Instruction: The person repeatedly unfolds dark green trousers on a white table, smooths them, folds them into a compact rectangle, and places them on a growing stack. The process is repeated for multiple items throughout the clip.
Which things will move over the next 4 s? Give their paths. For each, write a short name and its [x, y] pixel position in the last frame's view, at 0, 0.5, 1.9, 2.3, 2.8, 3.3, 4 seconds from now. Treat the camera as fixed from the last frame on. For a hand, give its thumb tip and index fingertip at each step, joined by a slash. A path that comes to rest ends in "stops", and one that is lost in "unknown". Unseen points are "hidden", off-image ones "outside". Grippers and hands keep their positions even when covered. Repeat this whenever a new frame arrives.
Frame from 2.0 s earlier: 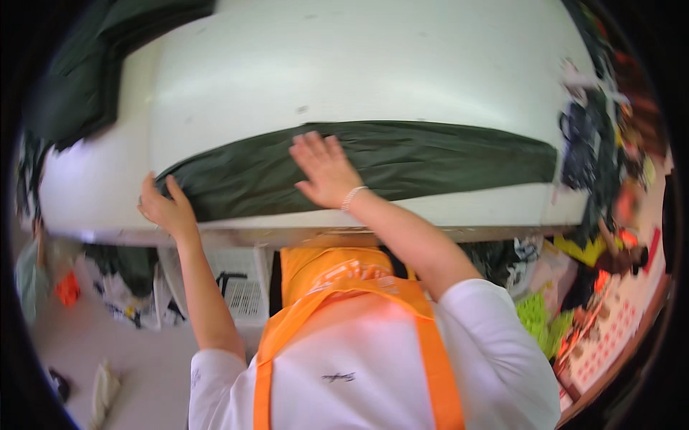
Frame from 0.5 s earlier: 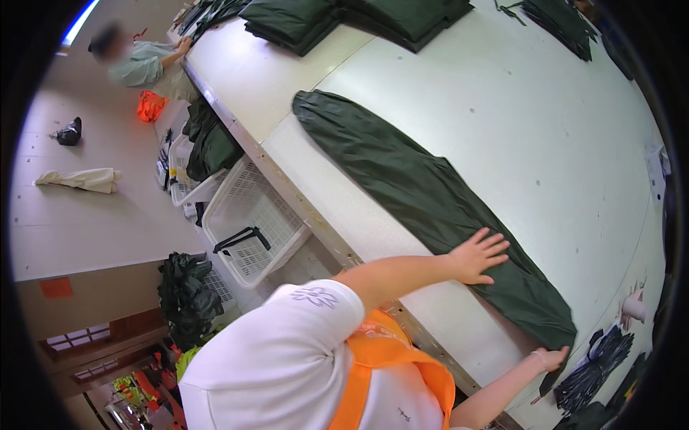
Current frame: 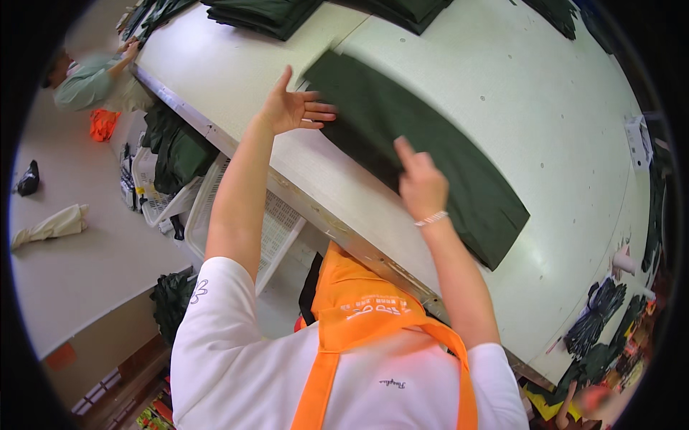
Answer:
dark green trousers: [420, 150] [402, 156] [415, 156] [430, 178] [439, 189] [453, 201] [450, 175]
left hand: [291, 67]/[330, 96] [313, 86]/[302, 99] [432, 175]/[444, 157] [389, 200]/[411, 209] [433, 259]/[418, 252] [465, 179]/[462, 146] [418, 114]/[415, 134]
right hand: [408, 171]/[402, 141] [432, 203]/[439, 192] [464, 236]/[463, 238] [497, 143]/[479, 146] [473, 226]/[481, 224] [474, 225]/[493, 213] [487, 213]/[483, 207]

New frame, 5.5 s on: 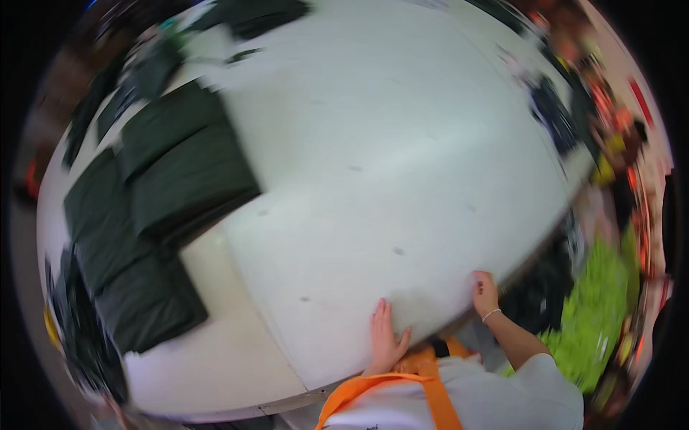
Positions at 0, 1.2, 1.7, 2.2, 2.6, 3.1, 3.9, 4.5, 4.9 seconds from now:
dark green trousers: hidden [540, 257] [577, 246] [635, 214] [442, 251] [399, 292] [412, 289] [397, 329] [428, 333]
left hand: [405, 331]/[388, 307] [519, 272]/[524, 250] [524, 269]/[530, 246] [557, 250]/[550, 254] [368, 310]/[377, 268] [306, 350]/[304, 347] [378, 315]/[375, 310] [315, 423]/[306, 418] outside
right hand: [477, 285]/[475, 278] [548, 259]/[549, 256] [595, 249]/[596, 242] [657, 227]/[660, 214] [491, 282]/[486, 258] [526, 232]/[519, 226] [480, 232]/[477, 206] [494, 212]/[489, 206] [523, 253]/[528, 220]

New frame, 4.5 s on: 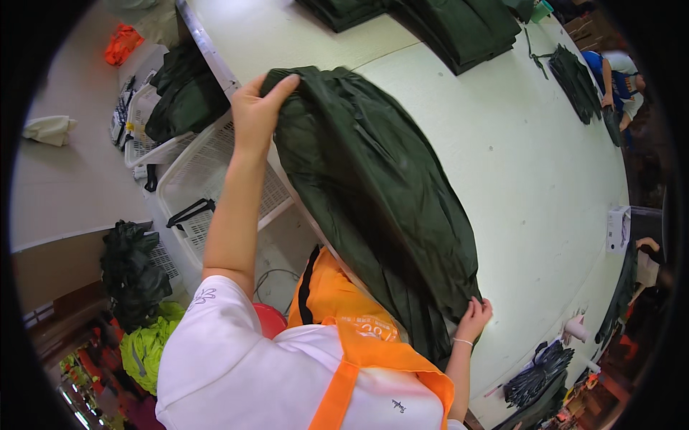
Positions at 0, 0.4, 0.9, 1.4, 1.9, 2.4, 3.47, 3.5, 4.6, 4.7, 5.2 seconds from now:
dark green trousers: [377, 193] [377, 229] [409, 258] [424, 187] [403, 192] [432, 181] [470, 239] [470, 239] [452, 228] [447, 226] [453, 217]
left hand: [294, 78]/[296, 75] [219, 80]/[233, 80] [220, 34]/[237, 36] [311, 131]/[284, 128] [313, 144]/[318, 154] [368, 159]/[358, 124] [363, 173]/[391, 161] [362, 172]/[391, 161] [415, 157]/[415, 122] [429, 131]/[444, 111] [446, 115]/[448, 97]
right hand: [472, 305]/[477, 298] [432, 354]/[468, 347] [502, 386]/[503, 376] [494, 190]/[492, 183] [416, 135]/[420, 132] [439, 229]/[455, 206] [524, 323]/[522, 325] [524, 322]/[522, 324] [505, 366]/[503, 366] [500, 357]/[495, 360] [507, 349]/[509, 354]

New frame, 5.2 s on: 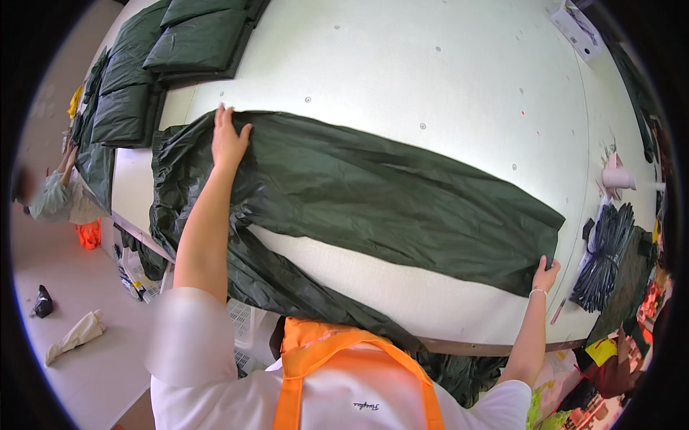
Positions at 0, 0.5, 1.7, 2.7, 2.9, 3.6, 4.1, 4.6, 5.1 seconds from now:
dark green trousers: [334, 193] [290, 191] [396, 223] [363, 224] [353, 229] [410, 252] [422, 193] [415, 204] [367, 216]
left hand: [246, 121]/[232, 108] [176, 248]/[189, 251] [171, 239]/[180, 233] [176, 244]/[184, 237] [165, 240]/[177, 242] [129, 154]/[146, 137] [253, 215]/[238, 194] [234, 216]/[228, 201] [196, 233]/[182, 225]
right hand: [545, 257]/[553, 260] [426, 348]/[433, 343] [516, 297]/[520, 295] [528, 273]/[532, 272] [532, 281]/[533, 279] [631, 241]/[631, 239] [555, 235]/[554, 237] [541, 264]/[542, 274] [541, 274]/[547, 269]

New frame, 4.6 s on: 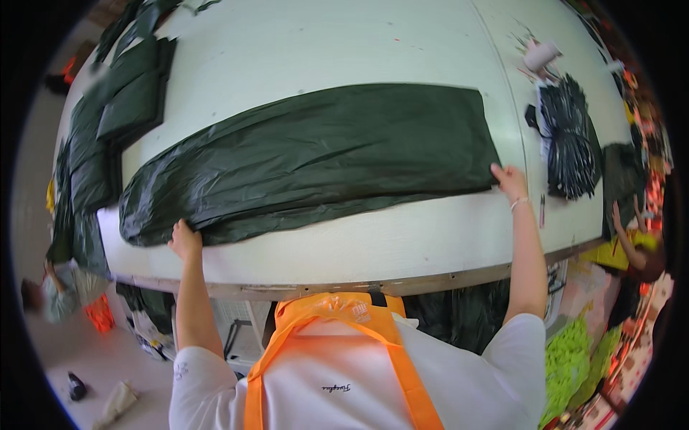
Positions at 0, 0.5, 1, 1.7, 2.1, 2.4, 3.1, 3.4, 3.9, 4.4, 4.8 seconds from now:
dark green trousers: [318, 159] [271, 183] [234, 213] [190, 227] [197, 218] [211, 203] [254, 195] [295, 193] [370, 192] [379, 193] [351, 191]
left hand: [191, 233]/[183, 222] [153, 243]/[139, 237] [130, 238]/[127, 241] [122, 222]/[133, 209] [134, 231]/[149, 227] [143, 208]/[151, 207] [215, 200]/[200, 173] [246, 229]/[233, 195] [251, 226]/[236, 192] [389, 252]/[398, 217] [391, 250]/[400, 214]
right hand: [491, 168]/[498, 178] [500, 180]/[507, 175] [365, 122]/[375, 112] [219, 186]/[227, 182] [220, 167]/[228, 161] [219, 240]/[207, 218] [219, 169]/[217, 146] [363, 148]/[393, 133] [517, 217]/[526, 227] [499, 244]/[497, 252] [455, 168]/[474, 154]

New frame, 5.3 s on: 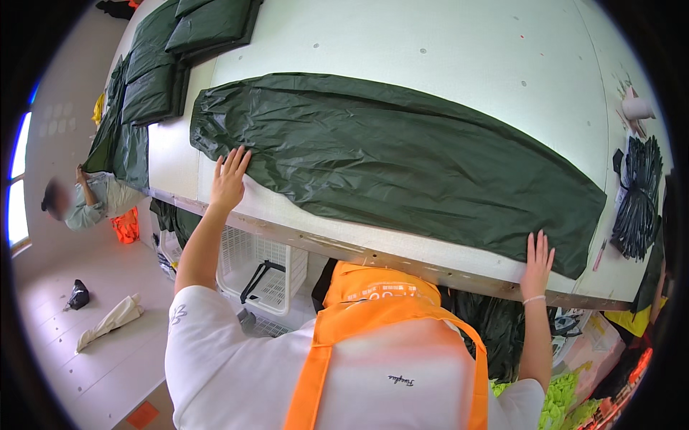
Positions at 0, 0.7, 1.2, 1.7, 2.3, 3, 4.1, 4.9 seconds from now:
dark green trousers: [398, 161] [361, 135] [347, 193] [337, 185] [284, 186] [381, 186] [409, 171] [279, 130]
left hand: [240, 179]/[249, 152] [234, 157]/[239, 152] [228, 202]/[234, 197] [245, 175]/[245, 176] [204, 204]/[200, 186] [304, 182]/[294, 151] [444, 189]/[448, 154] [180, 124]/[214, 124]
right hand: [535, 265]/[534, 234] [500, 191]/[489, 159] [543, 235]/[542, 233] [483, 175]/[481, 149] [308, 194]/[303, 167] [296, 180]/[295, 152] [537, 237]/[550, 249] [267, 158]/[252, 141]

